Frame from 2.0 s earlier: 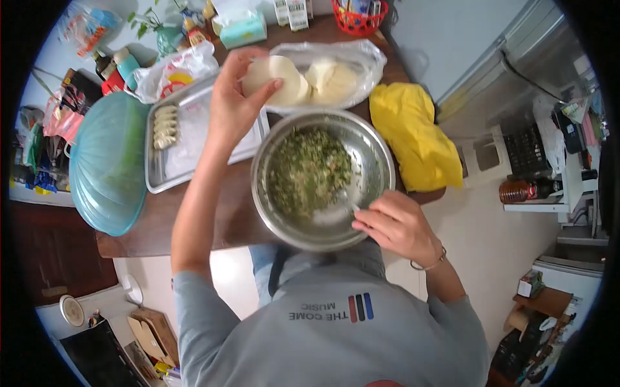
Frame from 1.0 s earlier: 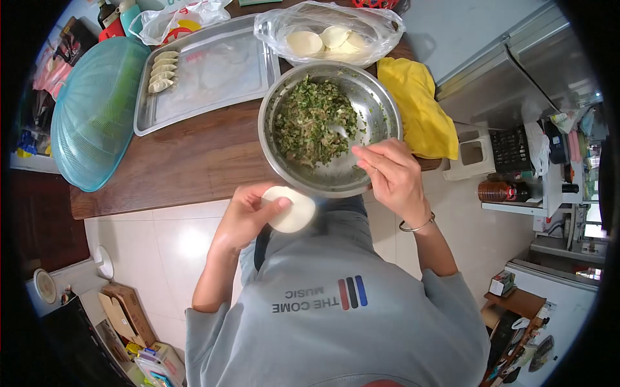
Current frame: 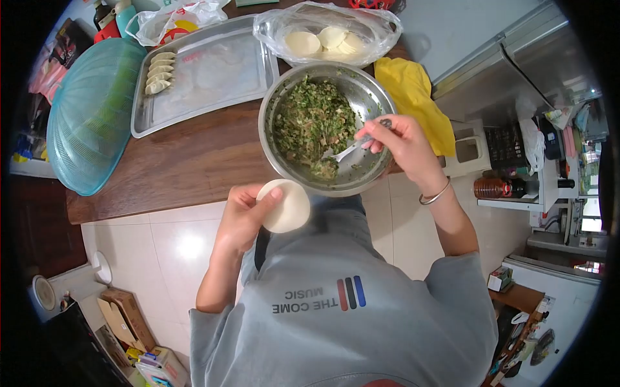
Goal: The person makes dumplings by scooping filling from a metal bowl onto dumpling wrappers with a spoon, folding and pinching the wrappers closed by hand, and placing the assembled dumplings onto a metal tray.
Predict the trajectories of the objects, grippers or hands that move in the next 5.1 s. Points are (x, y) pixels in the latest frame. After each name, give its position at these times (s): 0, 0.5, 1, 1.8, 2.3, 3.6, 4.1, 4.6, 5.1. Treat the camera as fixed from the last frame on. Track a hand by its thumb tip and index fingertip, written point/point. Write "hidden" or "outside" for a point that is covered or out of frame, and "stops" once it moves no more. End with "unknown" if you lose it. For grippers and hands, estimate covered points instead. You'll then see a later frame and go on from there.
round white dumpling wrapper: (284, 206) (302, 152) (311, 137) (304, 131) (296, 129) (275, 144) (276, 146) (283, 148) (297, 140)
metal spoon: (354, 146) (368, 127) (336, 153) (324, 151) (368, 115) (358, 167) (362, 162) (365, 160) (332, 132)
left hand: (278, 191)/(288, 191) (276, 137)/(302, 123) (270, 127)/(302, 121) (269, 126)/(297, 120) (262, 128)/(291, 118) (241, 139)/(273, 127) (240, 138)/(274, 125) (247, 140)/(280, 130) (262, 132)/(292, 125)
right hand: (368, 125)/(359, 138) (413, 126)/(392, 124) (352, 190)/(352, 176) (350, 185)/(346, 173) (393, 148)/(392, 137) (375, 168)/(373, 163) (383, 170)/(376, 165) (386, 144)/(378, 152) (365, 160)/(362, 140)

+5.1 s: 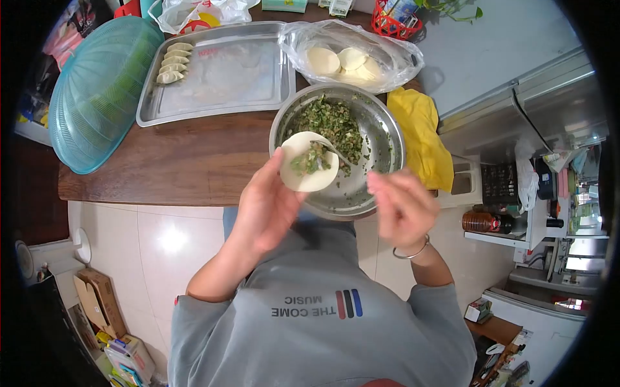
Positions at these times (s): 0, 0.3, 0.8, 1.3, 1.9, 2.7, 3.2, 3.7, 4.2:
round white dumpling wrapper: (309, 162) (311, 157) (314, 167) (322, 169) (309, 161) (339, 175) (335, 176) (334, 175) (337, 180)
metal spoon: (347, 161) (330, 174) (365, 173) (350, 186) (368, 165) stops
left hand: (277, 148)/(306, 145) (278, 144)/(303, 142) (287, 148)/(316, 149) (304, 153)/(332, 153) (326, 180)/(318, 146) (349, 185)/(349, 163) (346, 177)/(346, 164) (339, 180)/(338, 158) (341, 186)/(341, 167)
right hand: (373, 191)/(374, 172) (346, 213)/(344, 199) (402, 194)/(398, 179) (382, 200)/(377, 190) (380, 183)/(376, 167) (358, 186)/(372, 174) (359, 181)/(364, 166) (363, 177)/(366, 172) (354, 190)/(359, 165)

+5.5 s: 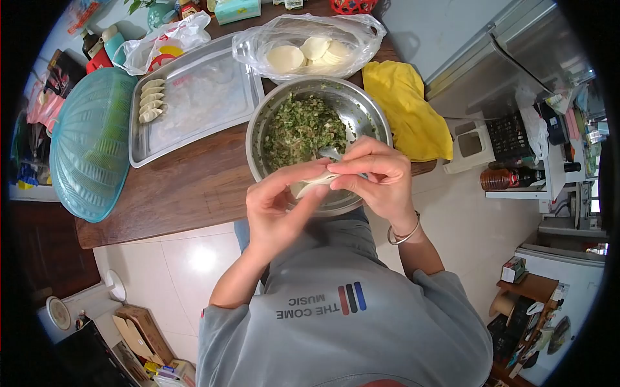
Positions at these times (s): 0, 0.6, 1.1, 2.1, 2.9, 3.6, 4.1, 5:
round white dumpling wrapper: (314, 183) (318, 182) (315, 184) (314, 183) (319, 181) (319, 170) (319, 163) (323, 164)
left hand: (322, 194)/(320, 167) (327, 191)/(312, 151) (331, 192)/(314, 145) (329, 192)/(306, 138) (323, 192)/(289, 134) (321, 187)/(284, 129) (323, 172)/(315, 147) (294, 162)/(301, 151)
right hand: (332, 186)/(332, 168) (333, 185)/(333, 162) (332, 185)/(332, 174) (323, 187)/(324, 175) (312, 193)/(313, 173) (306, 188)/(306, 181) (341, 133)/(338, 132) (344, 145)/(348, 154)

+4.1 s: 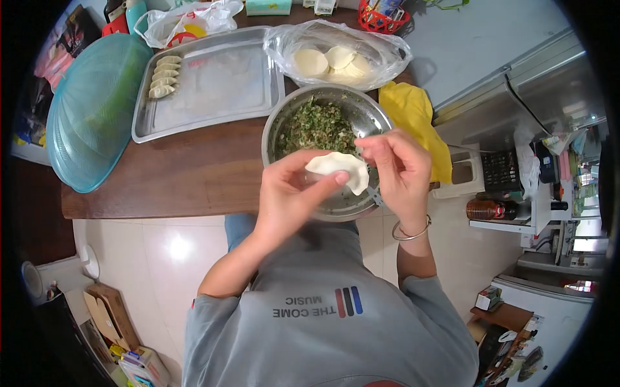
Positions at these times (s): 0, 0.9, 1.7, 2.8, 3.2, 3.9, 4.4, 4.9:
round white dumpling wrapper: (339, 168) (343, 171) (335, 177) (336, 187) (324, 183) (315, 165) (316, 170) (322, 167)
left hand: (342, 178)/(337, 153) (316, 164)/(322, 155) (322, 158)/(327, 154) (330, 170)/(330, 168) (322, 156)/(328, 151) (324, 160)/(325, 153) (333, 171)/(331, 167) (319, 166)/(315, 156)
right hand: (367, 144)/(363, 143) (367, 155)/(368, 164) (349, 162)/(353, 163) (344, 168)/(352, 170) (341, 171)/(351, 172) (342, 176)/(344, 164) (341, 173)/(347, 164) (347, 169)/(350, 166)

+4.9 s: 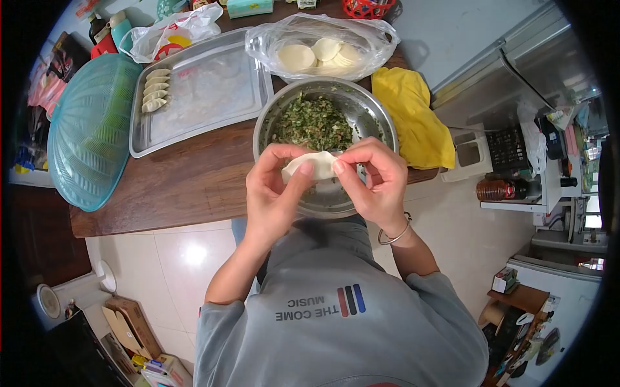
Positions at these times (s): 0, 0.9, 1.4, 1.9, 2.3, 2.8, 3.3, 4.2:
round white dumpling wrapper: (311, 165) (306, 172) (309, 173) (312, 174) (318, 168) (314, 171) (319, 173) (326, 166)
left hand: (308, 165)/(304, 154) (313, 169)/(314, 159) (327, 183)/(311, 147) (326, 185)/(311, 142) (306, 171)/(308, 154) (303, 167)/(308, 154) (320, 182)/(319, 162) (308, 169)/(308, 155)
right hand: (338, 165)/(340, 161) (327, 172)/(327, 160) (328, 172)/(331, 163) (333, 170)/(334, 163) (333, 166)/(327, 150) (330, 173)/(322, 164) (332, 171)/(336, 166) (319, 182)/(330, 142)

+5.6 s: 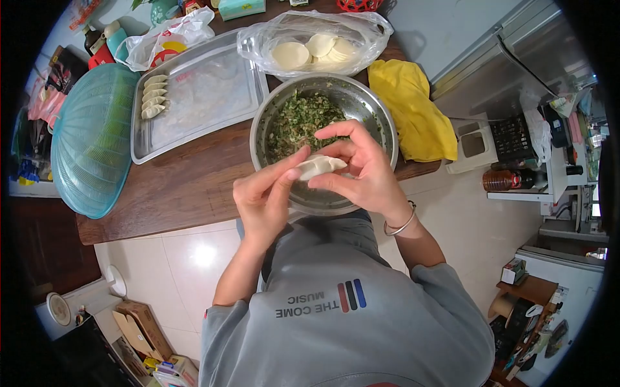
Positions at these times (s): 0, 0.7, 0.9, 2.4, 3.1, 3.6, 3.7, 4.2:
round white dumpling wrapper: (319, 167) (321, 172) (322, 174) (311, 143) (162, 150) (142, 124) stops
left hand: (298, 169)/(297, 146) (300, 171)/(299, 151) (309, 174)/(314, 157) (290, 163)/(283, 139) (161, 174)/(144, 158) (153, 180)/(153, 169) stops
right hand: (312, 185)/(319, 135) (313, 189)/(318, 135) (311, 193)/(315, 135) (309, 158)/(306, 123) (168, 141)/(163, 136) (143, 119)/(145, 115) stops

